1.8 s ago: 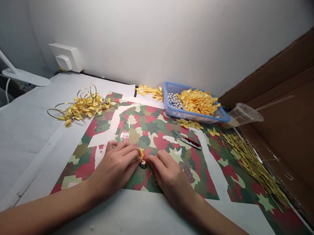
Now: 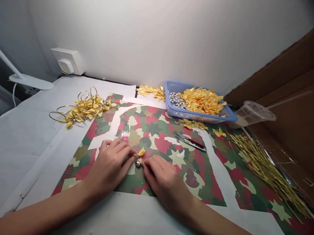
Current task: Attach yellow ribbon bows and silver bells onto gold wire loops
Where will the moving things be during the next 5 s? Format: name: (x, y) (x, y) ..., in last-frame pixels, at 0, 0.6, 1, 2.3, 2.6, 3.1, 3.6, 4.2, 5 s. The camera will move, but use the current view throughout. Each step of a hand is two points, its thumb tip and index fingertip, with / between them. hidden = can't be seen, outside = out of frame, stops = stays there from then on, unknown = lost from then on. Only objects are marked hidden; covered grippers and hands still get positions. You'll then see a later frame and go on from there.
yellow ribbon bow: (141, 153) (139, 153) (139, 152) (139, 152) (139, 152) (139, 152) (139, 152) (138, 151) (136, 148)
silver bell: (139, 163) (138, 162) (137, 163) (138, 163) (138, 162) (137, 163) (138, 163) (136, 156) (136, 156)
thin gold wire: hidden (142, 161) hidden (142, 160) (143, 164) (146, 173) (148, 183) (148, 168) (148, 163)
right hand: (148, 163)/(144, 172) (147, 162)/(143, 169) (147, 160)/(142, 168) (146, 160)/(142, 170) (148, 160)/(142, 170) (145, 159)/(142, 167) (147, 160)/(142, 164) (153, 163)/(152, 168) (146, 152)/(146, 155)

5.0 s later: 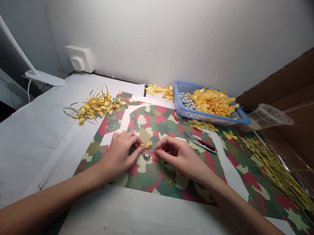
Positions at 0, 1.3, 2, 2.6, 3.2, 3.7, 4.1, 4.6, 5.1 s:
yellow ribbon bow: (147, 146) (147, 143) (147, 142) (147, 141) (146, 140) (146, 140) (146, 139) (150, 143) (148, 143)
thin gold wire: (159, 161) (160, 164) (152, 153) (152, 152) (150, 148) (150, 148) (151, 148) (157, 162) (157, 161)
left hand: (143, 147)/(140, 152) (144, 146)/(140, 150) (142, 143)/(142, 145) (143, 142)/(141, 145) (139, 141)/(141, 146) (141, 142)/(141, 147) (140, 141)/(141, 143) (143, 146)/(144, 148) (146, 144)/(146, 150)
right hand: (158, 150)/(157, 153) (161, 151)/(159, 157) (156, 149)/(154, 158) (156, 149)/(153, 157) (158, 149)/(152, 157) (157, 150)/(151, 157) (156, 147)/(152, 152) (159, 154)/(155, 156) (161, 153)/(157, 152)

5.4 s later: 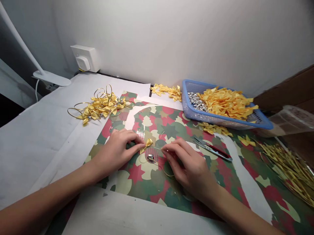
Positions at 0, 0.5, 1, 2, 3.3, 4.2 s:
yellow ribbon bow: (147, 145) (148, 143) (149, 143) (150, 141) (150, 138) (149, 137)
thin gold wire: (164, 170) (159, 167) (160, 166) (154, 164) (156, 163) (155, 151)
left hand: (144, 145)/(143, 148) (146, 143)/(147, 143) (145, 143)/(149, 144) (145, 141)/(148, 147) (145, 142)/(148, 145) (144, 139)/(147, 141)
right hand: (168, 151)/(163, 155) (161, 147)/(156, 152) (161, 146)/(156, 151) (158, 147)/(155, 157) (162, 148)/(156, 155) (157, 149)/(153, 151)

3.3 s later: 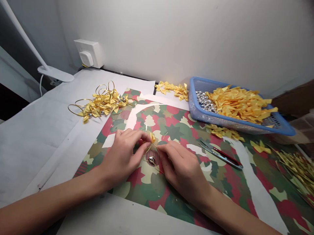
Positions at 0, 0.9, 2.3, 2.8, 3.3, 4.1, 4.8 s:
yellow ribbon bow: (152, 138) (151, 137) (153, 141) (156, 143) (158, 154) (156, 155) (158, 149)
silver bell: (152, 160) (152, 160) (148, 152) (150, 153) (150, 158) (150, 159) (149, 157)
thin gold wire: (157, 166) (157, 153) (165, 156) (169, 158) (153, 142) (162, 174) (205, 130)
left hand: (146, 143)/(149, 146) (145, 140)/(148, 142) (139, 142)/(148, 146) (142, 145)/(150, 147) (139, 150)/(155, 158) (140, 150)/(151, 157) (137, 146)/(152, 153)

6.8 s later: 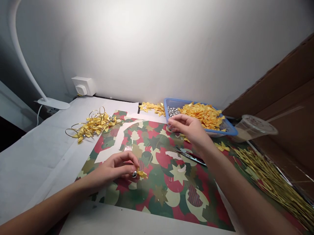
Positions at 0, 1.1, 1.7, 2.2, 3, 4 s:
yellow ribbon bow: (141, 174) (133, 151) (133, 150) (126, 161) (128, 171) (155, 173)
silver bell: (134, 174) (134, 156) (135, 155) (122, 164) hidden hidden
thin gold wire: (155, 153) (131, 142) (133, 150) (134, 158) (139, 160) (193, 188)
left hand: (137, 167)/(136, 170) (132, 153)/(132, 152) (132, 154)/(132, 153) (125, 158)/(125, 161) (134, 163)/(124, 170) (163, 171)/(164, 167)
right hand: (167, 121)/(170, 123) (133, 156)/(135, 156) (136, 162)/(135, 144) (137, 156)/(141, 165) (146, 156)/(147, 164) (240, 201)/(243, 217)

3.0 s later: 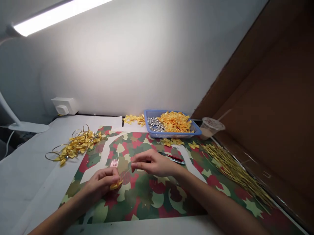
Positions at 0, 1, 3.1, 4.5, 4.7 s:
yellow ribbon bow: (116, 185) (141, 181) hidden (134, 178) (134, 178)
thin gold wire: (126, 172) (171, 187) hidden hidden hidden
lidded plastic drink cup with straw: (210, 128) (210, 128) (153, 201) hidden (157, 222)
left hand: (121, 176)/(112, 185) (146, 178)/(149, 175) (130, 172)/(135, 165) stops
right hand: (130, 167)/(133, 174) (206, 190)/(212, 204) (147, 217)/(183, 172) unknown

